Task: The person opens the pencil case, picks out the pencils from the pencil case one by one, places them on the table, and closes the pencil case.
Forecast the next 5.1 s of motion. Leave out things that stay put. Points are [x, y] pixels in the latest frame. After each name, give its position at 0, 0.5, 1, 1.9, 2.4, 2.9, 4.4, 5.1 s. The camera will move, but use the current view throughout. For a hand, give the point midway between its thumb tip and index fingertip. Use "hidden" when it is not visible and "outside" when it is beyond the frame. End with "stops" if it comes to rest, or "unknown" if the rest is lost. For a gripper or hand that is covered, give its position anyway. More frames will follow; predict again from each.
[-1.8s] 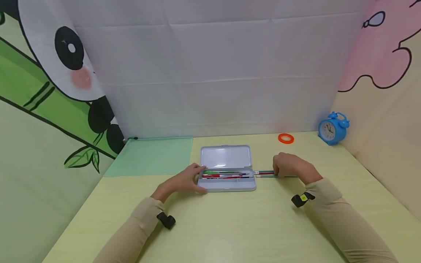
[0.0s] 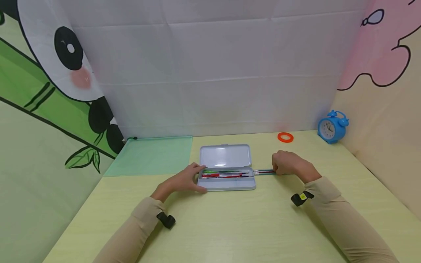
right hand: [269, 172] [270, 171] [270, 171] [245, 171] [234, 172] [233, 172] [227, 173] [225, 173]

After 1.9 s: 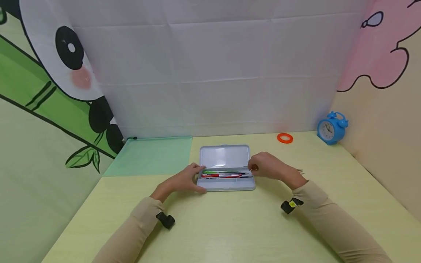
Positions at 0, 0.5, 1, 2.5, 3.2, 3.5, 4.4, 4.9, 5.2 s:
dark blue striped pencil: hidden hidden [227, 173] [229, 171] [231, 171] [231, 171] [233, 169] [240, 161] [253, 163]
right hand: [245, 172] [234, 173] [233, 172] [227, 173] [225, 173] [226, 173] [231, 168] [240, 165] [253, 164]

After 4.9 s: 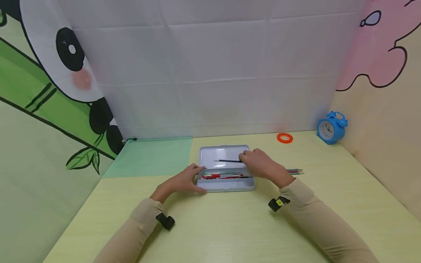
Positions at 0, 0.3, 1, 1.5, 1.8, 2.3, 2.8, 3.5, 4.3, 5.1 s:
dark blue striped pencil: [239, 161] [252, 163] [272, 163] [276, 165] [279, 171] [279, 174] stops
right hand: [238, 165] [252, 164] [269, 165] [271, 169] [274, 171] [274, 175] [276, 175] [274, 174] stops

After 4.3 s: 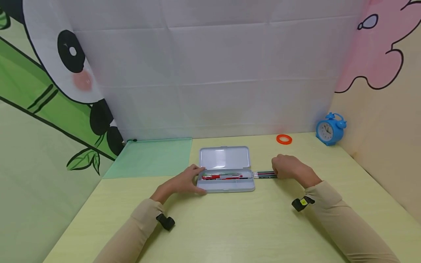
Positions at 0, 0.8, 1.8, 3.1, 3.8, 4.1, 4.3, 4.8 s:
right hand: [271, 174] [270, 174] [268, 174] [238, 174] [232, 176] stops

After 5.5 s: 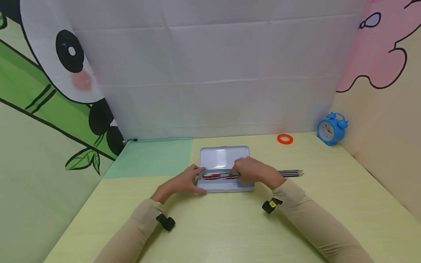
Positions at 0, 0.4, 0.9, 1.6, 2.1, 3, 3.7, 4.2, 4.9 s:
black pencil: [228, 176] [227, 174] [228, 174] [227, 173] [229, 170] [237, 163] [250, 162] [263, 166] [278, 176]
right hand: [228, 177] [226, 174] [225, 173] [224, 173] [228, 171] [237, 167] [248, 165] [261, 168] [277, 173]

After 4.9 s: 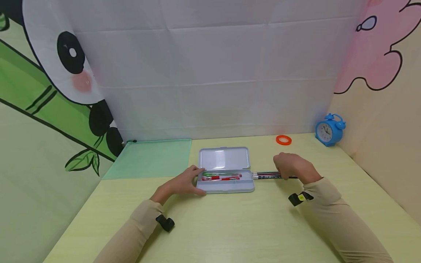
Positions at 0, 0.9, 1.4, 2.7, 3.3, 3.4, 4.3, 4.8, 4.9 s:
left hand: [200, 180] [200, 180] [200, 180] [200, 180] [200, 181] [200, 181] [194, 173] [187, 163] [186, 161]
right hand: [276, 174] [277, 174] [273, 175] [268, 173] [266, 174] [266, 175] [261, 177] [256, 165] [256, 162]

